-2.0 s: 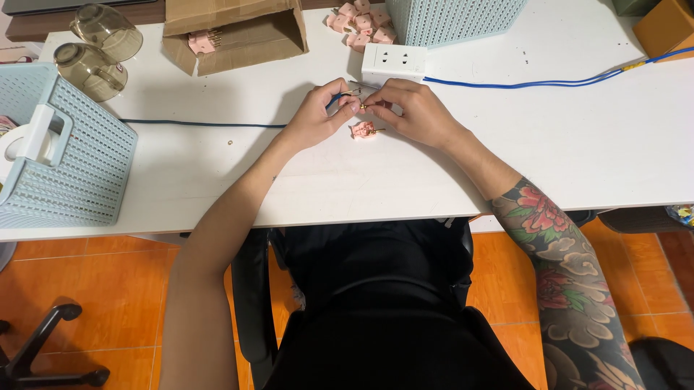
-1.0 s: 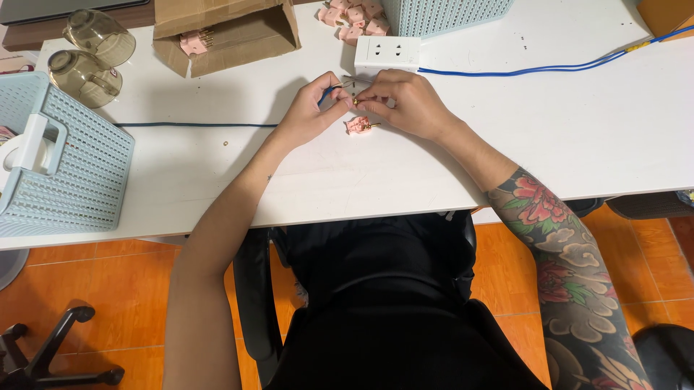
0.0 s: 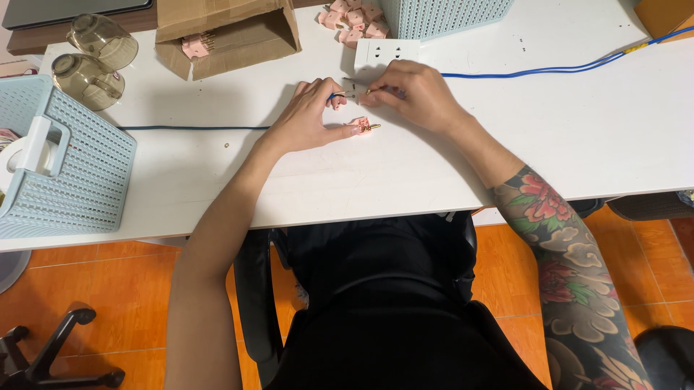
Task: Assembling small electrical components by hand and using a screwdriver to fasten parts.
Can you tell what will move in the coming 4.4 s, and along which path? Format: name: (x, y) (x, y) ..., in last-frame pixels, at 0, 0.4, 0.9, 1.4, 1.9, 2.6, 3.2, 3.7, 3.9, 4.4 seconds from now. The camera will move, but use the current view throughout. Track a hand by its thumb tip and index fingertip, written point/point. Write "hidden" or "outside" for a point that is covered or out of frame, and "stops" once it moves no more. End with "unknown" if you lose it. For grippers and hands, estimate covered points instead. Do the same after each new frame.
brass plug pin: (369, 92) (373, 91) (372, 89) (372, 88) (367, 92) (362, 100) (361, 102) (361, 102) (361, 107) (365, 112)
left hand: (359, 131)/(337, 106) (351, 132)/(338, 115) (350, 130)/(336, 113) (335, 88)/(327, 104) (343, 96)/(330, 110) (347, 102)/(334, 115) (348, 103)/(337, 119) (350, 107)/(341, 117) (356, 133)/(348, 103) (352, 130)/(352, 114)
right hand: (369, 97)/(371, 92) (375, 93)/(375, 89) (376, 91)/(375, 88) (375, 90)/(374, 88) (369, 94)/(369, 91) (364, 102)/(364, 98) (361, 107)/(361, 102) (362, 108)/(362, 105) (363, 111)/(362, 106) (367, 117)/(365, 118)

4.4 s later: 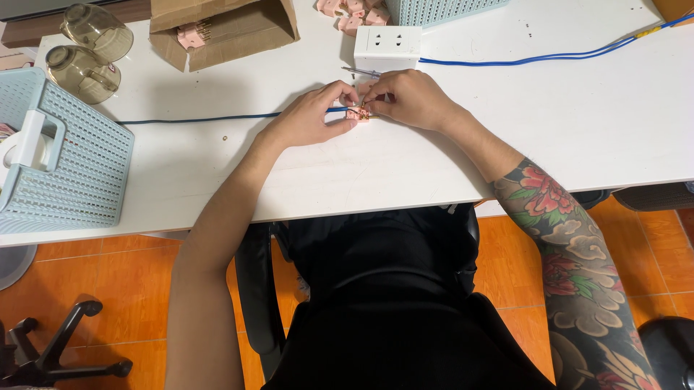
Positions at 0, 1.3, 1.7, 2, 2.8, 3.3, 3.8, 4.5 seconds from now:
clear-handled screwdriver: (369, 73) (369, 73) (380, 76) (386, 57) (372, 71) (372, 72) (372, 72) (367, 73)
right hand: (368, 108)/(367, 109) (373, 102)/(368, 101) (404, 83)/(404, 78) (396, 61)/(396, 51) (382, 57)/(367, 45) (383, 58)/(366, 46) (381, 58)/(365, 43) (360, 66)/(358, 36)

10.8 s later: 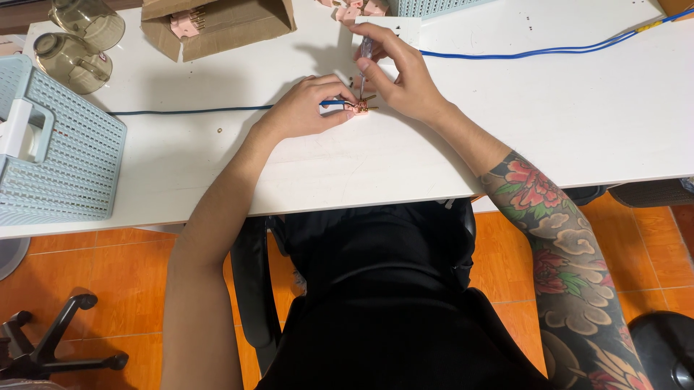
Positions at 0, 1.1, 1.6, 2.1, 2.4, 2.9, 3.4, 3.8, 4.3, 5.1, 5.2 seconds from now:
clear-handled screwdriver: (364, 65) (364, 64) (364, 66) (366, 66) (364, 66) (365, 65) (393, 35) (390, 52) (375, 73) (359, 71) (359, 71)
left hand: (353, 113)/(356, 109) (353, 113)/(356, 109) (352, 113)/(357, 108) (353, 114)/(354, 109) (354, 113)/(354, 108) (350, 114)/(353, 101) (350, 115)/(355, 88) (350, 114)/(353, 96) (350, 107)/(351, 94) (350, 103)/(350, 101) (351, 104)/(350, 101)
right hand: (360, 60)/(352, 32) (364, 58)/(355, 31) (356, 64)/(351, 32) (367, 58)/(354, 29) (366, 59)/(353, 35) (366, 56)/(360, 31) (387, 36)/(401, 18) (394, 56)/(390, 51) (384, 79)/(381, 66) (367, 110)/(372, 102) (367, 111)/(372, 103)

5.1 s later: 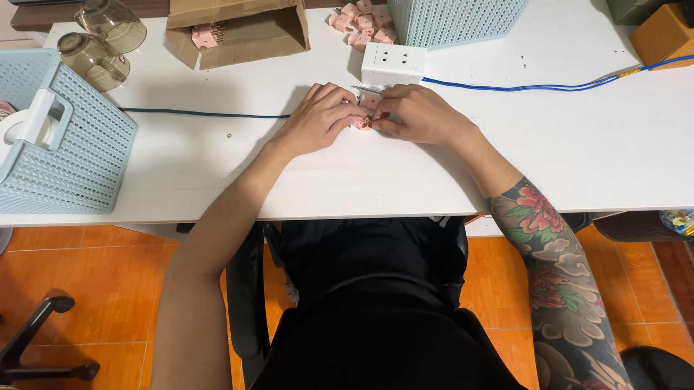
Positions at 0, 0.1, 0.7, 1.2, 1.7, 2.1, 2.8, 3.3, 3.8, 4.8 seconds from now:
right hand: (374, 127)/(379, 120) (373, 128)/(379, 121) (373, 128)/(379, 124) (374, 121)/(377, 121) (370, 112)/(373, 111) (368, 111)/(368, 109) (366, 114)/(365, 110) (366, 112)/(365, 107) (367, 113)/(366, 107) (371, 121)/(373, 118)

